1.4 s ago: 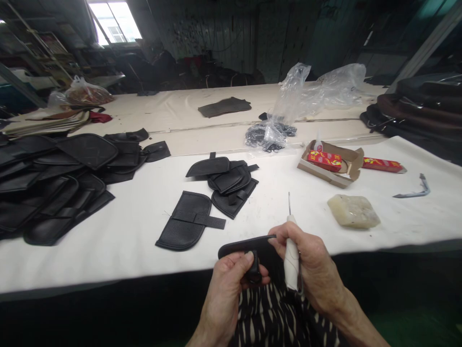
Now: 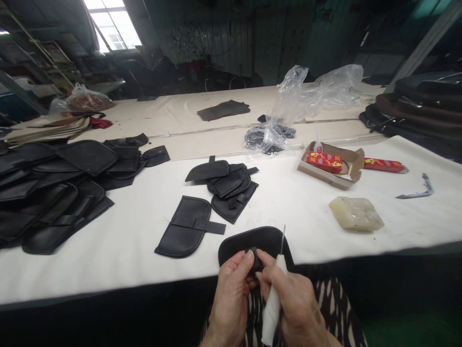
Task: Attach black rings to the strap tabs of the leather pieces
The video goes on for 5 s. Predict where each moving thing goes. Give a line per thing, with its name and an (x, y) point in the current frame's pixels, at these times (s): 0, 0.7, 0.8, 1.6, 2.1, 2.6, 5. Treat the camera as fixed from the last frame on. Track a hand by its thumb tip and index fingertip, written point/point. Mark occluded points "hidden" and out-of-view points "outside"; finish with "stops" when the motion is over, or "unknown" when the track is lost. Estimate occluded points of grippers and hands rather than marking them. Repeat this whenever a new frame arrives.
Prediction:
white-handled awl: (274, 299) (300, 303) (323, 306) (392, 327) (304, 308) (295, 311) (454, 246)
black leather piece with folded tab: (256, 249) (257, 251) (257, 252) (261, 252) (259, 250) (259, 250) (263, 242)
left hand: (255, 251)/(257, 264) (257, 251)/(262, 260) (257, 251)/(260, 261) (262, 253)/(263, 260) (261, 251)/(267, 261) (261, 253)/(269, 257) (267, 248)/(267, 247)
right hand: (267, 280)/(257, 280) (276, 281)/(281, 287) (289, 283)/(296, 284) (338, 280)/(330, 270) (278, 279)/(272, 267) (272, 280)/(267, 272) (409, 218)/(408, 235)

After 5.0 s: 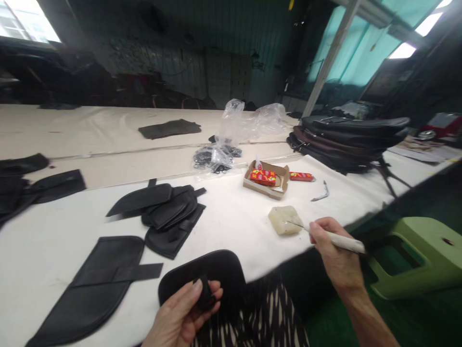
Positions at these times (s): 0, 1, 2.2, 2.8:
white-handled awl: (336, 239) (268, 286) (270, 263) (275, 305)
black leather piece with folded tab: (205, 280) (204, 286) (206, 293) (204, 294)
left hand: (210, 286)/(210, 284) (202, 289)/(214, 291) (200, 287)/(208, 302) (201, 289)/(207, 303)
right hand: (312, 223)/(315, 237) (239, 272)/(242, 291) (248, 258)/(256, 274) (241, 287)/(240, 280)

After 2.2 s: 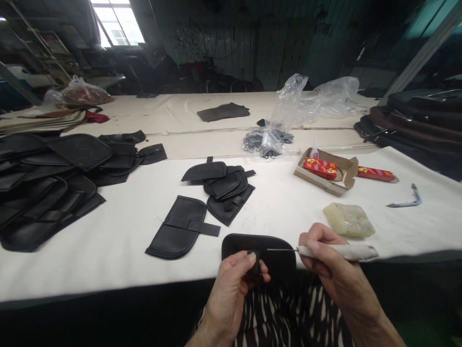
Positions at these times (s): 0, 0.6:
white-handled awl: (338, 252) (349, 292)
right hand: (311, 240)/(316, 257) (307, 263)/(301, 256)

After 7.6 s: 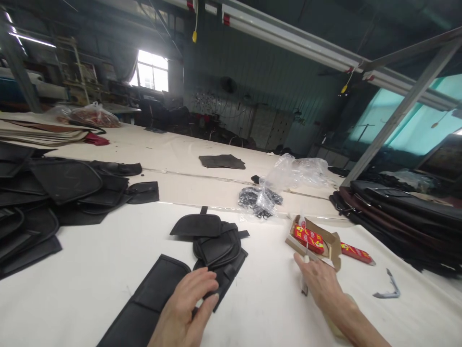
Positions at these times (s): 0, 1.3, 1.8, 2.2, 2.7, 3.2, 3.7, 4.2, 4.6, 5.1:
white-handled awl: (305, 280) hidden hidden hidden (306, 270) stops
bunch of black rings: hidden (258, 206) (258, 210) (259, 213) (257, 225) (266, 256) (262, 293) (269, 290) (262, 293) (256, 297)
right hand: (317, 277)/(298, 262) (257, 208)/(258, 202) unknown

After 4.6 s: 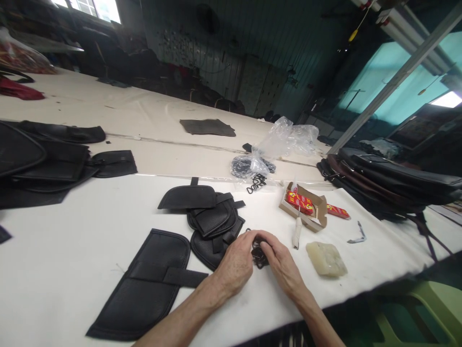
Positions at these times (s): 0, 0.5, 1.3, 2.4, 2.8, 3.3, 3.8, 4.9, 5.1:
small stack of black leather pieces: (201, 204) (201, 204) (201, 204) (201, 197) (220, 205) (217, 198) (227, 207) stops
left hand: (246, 252)/(262, 235) (244, 251)/(258, 238) (248, 253)/(259, 248) (193, 198)/(190, 194) (222, 217)/(223, 209) (212, 198)/(209, 197) (224, 221)/(224, 220) (214, 216)/(221, 206) (223, 222)/(225, 218)
right hand: (263, 241)/(255, 233) (243, 264)/(245, 239) (250, 248)/(248, 237) (254, 248)/(251, 241) (257, 244)/(251, 242) (254, 241)/(252, 243) stops

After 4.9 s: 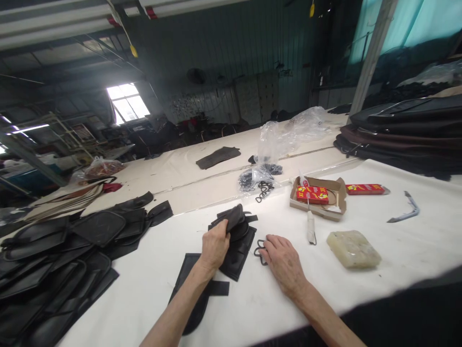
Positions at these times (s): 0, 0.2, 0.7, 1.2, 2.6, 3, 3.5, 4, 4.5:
black leather piece with strap tab: (189, 280) (189, 280) (189, 280) (189, 280) (193, 285) (194, 286) (197, 294) outside (268, 309)
small stack of black leather pieces: (232, 221) (235, 222) (236, 223) (225, 214) (224, 242) stops
left hand: (223, 233)/(228, 223) (232, 236)/(235, 232) (238, 236)/(235, 232) (219, 225)/(220, 220) (201, 297)/(203, 282) (208, 313)/(203, 287) (208, 296)/(218, 290) (238, 300)/(234, 314) (262, 272)/(265, 287)
right hand: (261, 247)/(263, 248) (261, 247)/(263, 248) (262, 250)/(262, 249) (262, 249)/(263, 249) (262, 251)/(264, 249) (262, 253)/(264, 249) (270, 243)/(265, 242) (305, 264)/(297, 262) (320, 235)/(308, 236)

